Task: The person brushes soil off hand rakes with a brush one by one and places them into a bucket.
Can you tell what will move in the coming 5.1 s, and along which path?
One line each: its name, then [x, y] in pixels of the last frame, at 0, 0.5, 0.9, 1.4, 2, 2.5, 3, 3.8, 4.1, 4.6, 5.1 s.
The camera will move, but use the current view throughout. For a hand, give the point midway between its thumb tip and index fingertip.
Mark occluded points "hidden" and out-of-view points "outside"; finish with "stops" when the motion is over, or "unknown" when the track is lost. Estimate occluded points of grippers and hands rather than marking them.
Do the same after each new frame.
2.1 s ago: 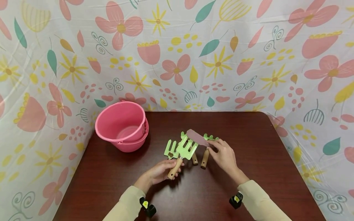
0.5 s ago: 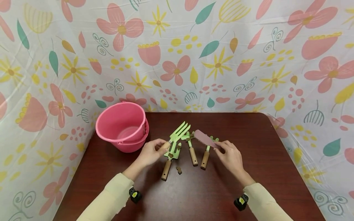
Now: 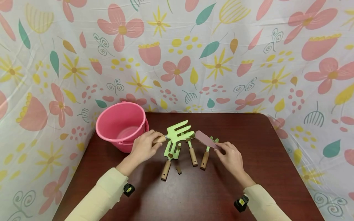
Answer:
green hand fork with wooden handle: [168, 136] [158, 126] [146, 122] [131, 115] [117, 112] [113, 119] [114, 123] [121, 127] [122, 127] [119, 133] [117, 133]
left hand: [168, 140] [157, 129] [144, 124] [128, 118] [113, 116] [114, 119] [115, 124] [121, 127] [122, 128] [125, 132] [120, 127]

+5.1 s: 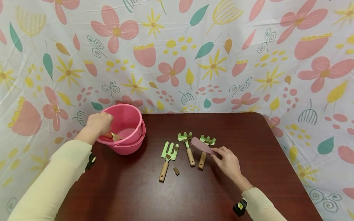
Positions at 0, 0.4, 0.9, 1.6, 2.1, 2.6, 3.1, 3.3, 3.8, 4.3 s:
left hand: [116, 129] [124, 124] [135, 123] [151, 127] [162, 133] [168, 141] [169, 148] [170, 151] [171, 161] [173, 166]

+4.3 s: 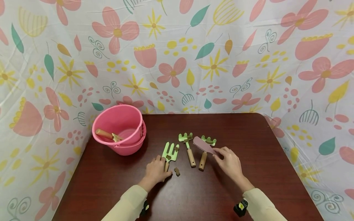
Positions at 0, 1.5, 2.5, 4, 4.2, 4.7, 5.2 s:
green hand fork with wooden handle: [168, 161] [162, 159] [161, 158] [165, 154] stops
mauve cleaning brush: [207, 147] [206, 147] [204, 147] [197, 148] [194, 150] [188, 155] [189, 156]
left hand: [173, 166] [164, 163] [161, 163] [164, 158] [165, 157] [166, 157] [163, 158]
right hand: [219, 153] [219, 154] [217, 152] [210, 153] [208, 154] [202, 157] [203, 157]

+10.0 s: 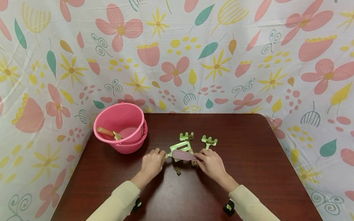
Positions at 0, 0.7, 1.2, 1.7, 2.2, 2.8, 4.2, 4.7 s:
mauve cleaning brush: [187, 156] [195, 152] [200, 152] [202, 148] [203, 146] [203, 145] [190, 151] [186, 153]
left hand: [169, 157] [166, 157] [163, 158] [164, 158] [171, 161] [174, 164] [181, 163] [182, 163]
right hand: [201, 158] [209, 155] [214, 155] [216, 152] [217, 150] [217, 149] [203, 154] [201, 156]

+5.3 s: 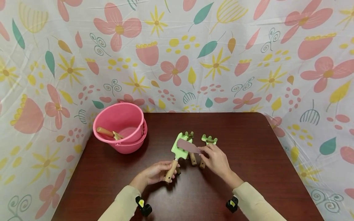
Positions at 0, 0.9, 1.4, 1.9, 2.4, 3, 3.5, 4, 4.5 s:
green hand fork with wooden handle: [176, 158] [177, 159] [177, 156] [178, 157] [178, 160] [177, 162] [175, 158] [171, 151] [171, 150]
mauve cleaning brush: [191, 147] [197, 142] [186, 152] [188, 151] [193, 146] [199, 138] [201, 138] stops
left hand: [182, 166] [182, 166] [182, 164] [183, 165] [183, 167] [182, 169] [179, 166] [174, 160] [173, 157]
right hand: [205, 152] [210, 147] [201, 156] [202, 155] [205, 151] [213, 144] [215, 144] stops

